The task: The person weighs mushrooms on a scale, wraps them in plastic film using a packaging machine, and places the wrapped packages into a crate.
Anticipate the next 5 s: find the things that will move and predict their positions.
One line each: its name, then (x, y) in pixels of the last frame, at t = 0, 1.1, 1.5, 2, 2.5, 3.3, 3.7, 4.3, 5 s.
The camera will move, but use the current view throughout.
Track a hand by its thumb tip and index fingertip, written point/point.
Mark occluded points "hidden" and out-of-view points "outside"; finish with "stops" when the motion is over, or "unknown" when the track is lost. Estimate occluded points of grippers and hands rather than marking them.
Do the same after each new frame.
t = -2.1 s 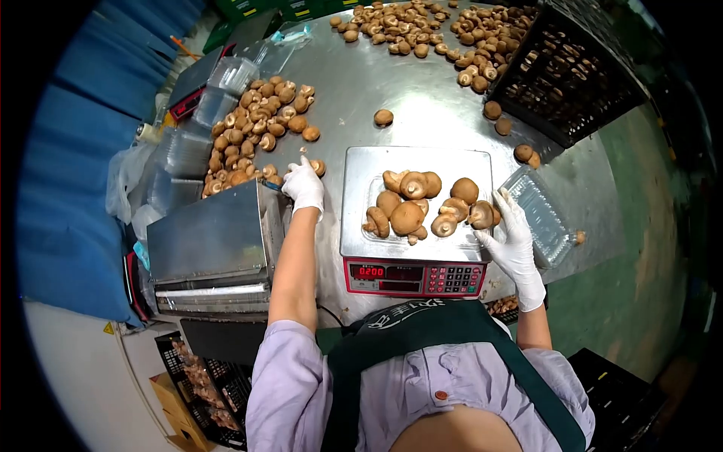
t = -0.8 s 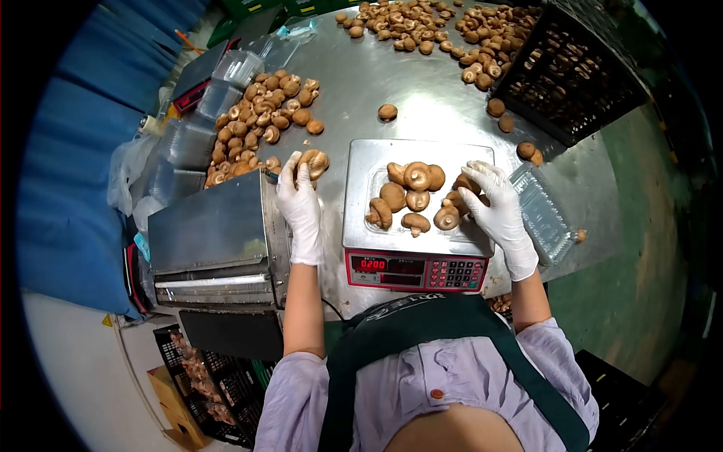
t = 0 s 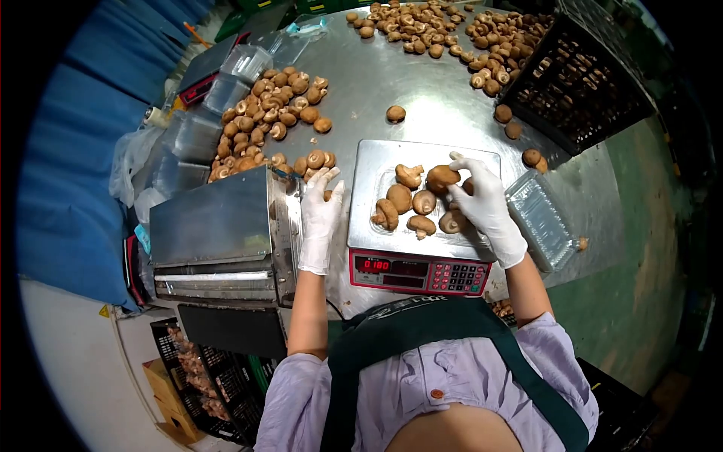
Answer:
clear plastic tray of mushrooms: (432, 202) (432, 202) (432, 202) (432, 202) (427, 209) (210, 226) (199, 230) stops
sheet of clear plastic film: hidden hidden hidden hidden hidden (233, 264) (233, 264) (229, 276) (231, 205)
left hand: (342, 186)/(335, 171) (419, 176)/(404, 158) (409, 195)/(420, 175) (338, 183)/(336, 167) (363, 208)/(365, 205) (181, 233)/(184, 232) (166, 244)/(169, 237) (165, 294)/(165, 292) (171, 214)/(173, 198)
right hand: (448, 189)/(453, 168) (466, 211)/(480, 181) (462, 211)/(474, 182) (511, 202)/(515, 188) (493, 224)/(489, 227) (250, 226)/(257, 229) (238, 233)/(243, 227) (255, 305)/(249, 300) (229, 206)/(230, 184)

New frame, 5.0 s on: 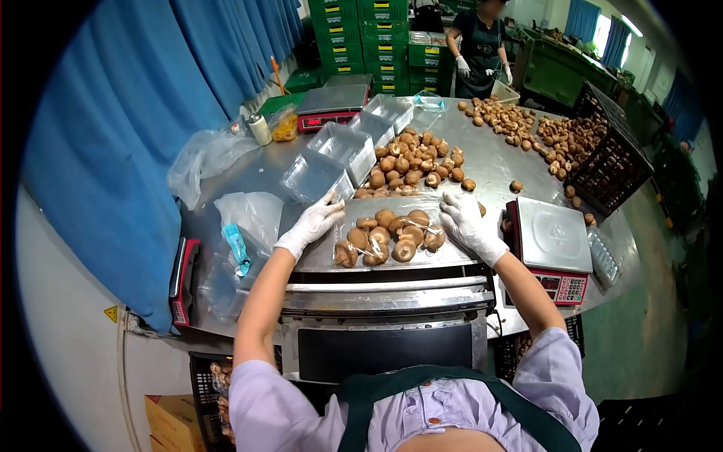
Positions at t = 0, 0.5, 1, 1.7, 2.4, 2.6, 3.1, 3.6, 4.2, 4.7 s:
clear plastic tray of mushrooms: (390, 237) (390, 239) (390, 239) (397, 354) (425, 405) (406, 422) (363, 434) (266, 413) (279, 392) (272, 387)
sheet of clear plastic film: (391, 231) (388, 233) (387, 232) (392, 344) (426, 383) (418, 394) (384, 408) (274, 407) (283, 389) hidden
left hand: (340, 215)/(340, 200) (331, 228)/(333, 226) (330, 228)/(331, 241) (335, 351)/(334, 363) (386, 404)/(400, 405) (386, 424)/(406, 418) (284, 432)/(301, 427) (245, 429)/(254, 430) (262, 401)/(267, 410) (253, 382)/(251, 384)
right hand: (443, 218)/(444, 200) (448, 220)/(443, 225) (445, 228)/(446, 242) (456, 337)/(458, 339) (454, 353)/(443, 362) (455, 328)/(446, 341) (332, 412)/(332, 419) (351, 385)/(349, 391) (377, 380)/(376, 390) (537, 280)/(528, 280)

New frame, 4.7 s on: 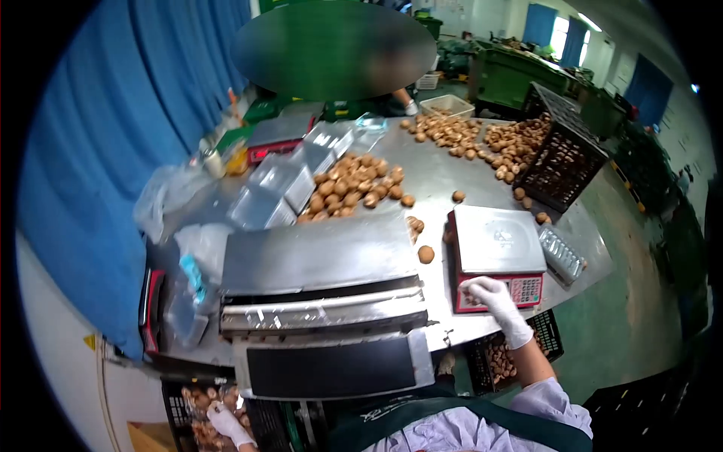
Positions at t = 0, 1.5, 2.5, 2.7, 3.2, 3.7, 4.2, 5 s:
left hand: (216, 402)/(215, 405) (428, 244)/(425, 241) (357, 156)/(347, 155) (361, 157)/(347, 154) (371, 158)/(355, 163) (395, 187)/(379, 187) (369, 217)/(352, 195) (378, 217)/(367, 193)
right hand: (471, 286)/(462, 287) (520, 260)/(519, 254) (415, 156)/(410, 161) (391, 146)/(384, 152) (377, 164)/(372, 163) (396, 192)/(390, 188) (438, 201)/(423, 181) (405, 219)/(391, 191)

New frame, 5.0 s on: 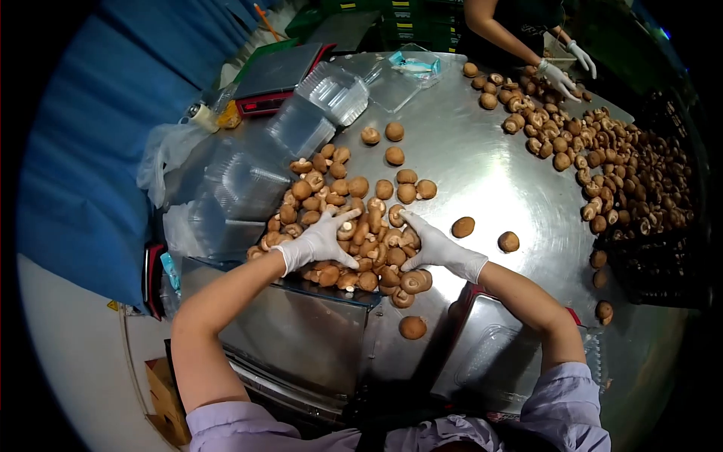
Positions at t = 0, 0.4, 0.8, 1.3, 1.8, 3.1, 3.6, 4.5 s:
handful of brown mushrooms: (374, 229) (378, 230) (388, 229) (399, 228) (505, 322) (539, 389) (530, 403) (530, 403)
left hand: (354, 269)/(358, 211) (360, 257)/(371, 201) (372, 251)/(387, 202) (396, 248)/(408, 203) (500, 349)/(516, 292) (540, 392)/(544, 355) (493, 393)/(504, 384) (528, 403)/(537, 380)
right hand: (404, 269)/(401, 209) (400, 273)/(397, 211) (399, 273)/(398, 213) (406, 270)/(412, 210) (505, 362)/(518, 293) (543, 394)/(558, 363) (562, 387)/(573, 365) (563, 399)/(577, 386)

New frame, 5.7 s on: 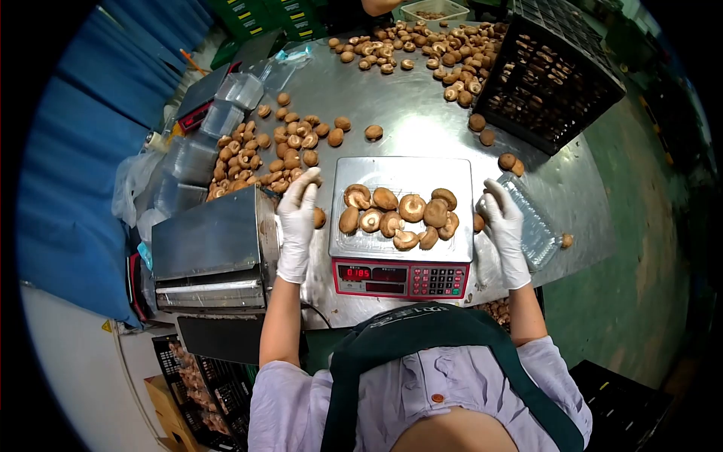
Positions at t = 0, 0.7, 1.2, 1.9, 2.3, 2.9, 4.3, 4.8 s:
clear plastic tray: (399, 217) (398, 216) (266, 232) (194, 248) (194, 248) (194, 248) (229, 341) (241, 361)
handful of brown mushrooms: (399, 216) (396, 216) (259, 235) (194, 247) (194, 247) (194, 247) (228, 341) (240, 361)
sheet of clear plastic film: hidden hidden hidden (205, 295) (207, 292) (157, 238) (234, 331) (246, 352)
left hand: (314, 186)/(314, 172) (338, 216)/(340, 207) (224, 233)/(229, 225) (163, 267)/(164, 257) (174, 295)/(175, 291) (122, 229)/(120, 217) (204, 338)/(208, 343) (211, 361)/(214, 361)
right hand: (486, 197)/(488, 182) (459, 214)/(459, 217) (315, 232)/(321, 236) (230, 240)/(240, 236) (245, 293)/(239, 283) (177, 197)/(163, 183) (261, 341)/(270, 344) (280, 352)/(291, 353)

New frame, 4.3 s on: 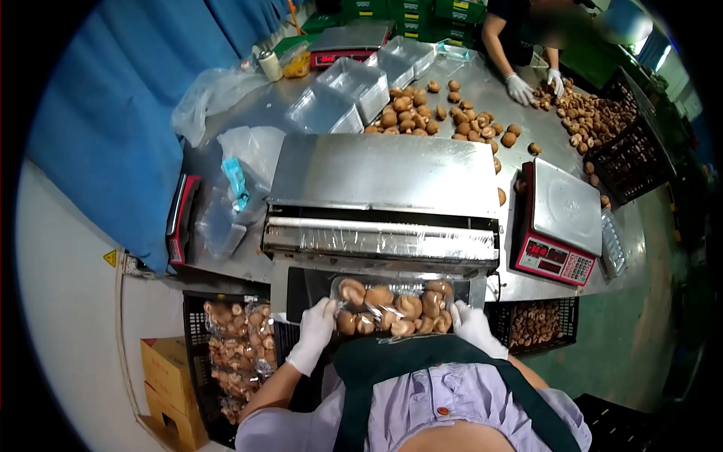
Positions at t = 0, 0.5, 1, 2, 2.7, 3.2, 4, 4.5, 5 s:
clear plastic tray: (393, 307) (403, 334) (414, 369) (373, 390) (266, 404) (264, 397) hidden hidden hidden
handful of brown mushrooms: (393, 307) (403, 334) (414, 372) (374, 393) (266, 404) (263, 397) hidden hidden hidden
clear plastic tray: (612, 244) (612, 244) (612, 244) hidden hidden hidden (612, 241) (606, 240) (624, 204)
sheet of clear plastic film: (393, 296) (402, 325) (416, 360) (380, 378) (269, 403) (266, 396) hidden hidden hidden
left hand: (333, 303)/(333, 311) (331, 337)/(331, 337) (390, 373)/(403, 353) (333, 403)/(331, 376) (251, 408)/(254, 409) (259, 401)/(249, 401) (408, 276)/(412, 267) (529, 253)/(529, 248) (489, 219)/(486, 223)
right hand: (450, 306)/(455, 312) (474, 318)/(476, 321) (438, 351)/(433, 360) (345, 353)/(343, 365) (351, 324)/(349, 327) (357, 325)/(354, 326) (610, 245)/(612, 239) (610, 255)/(611, 256) (629, 215)/(631, 209)

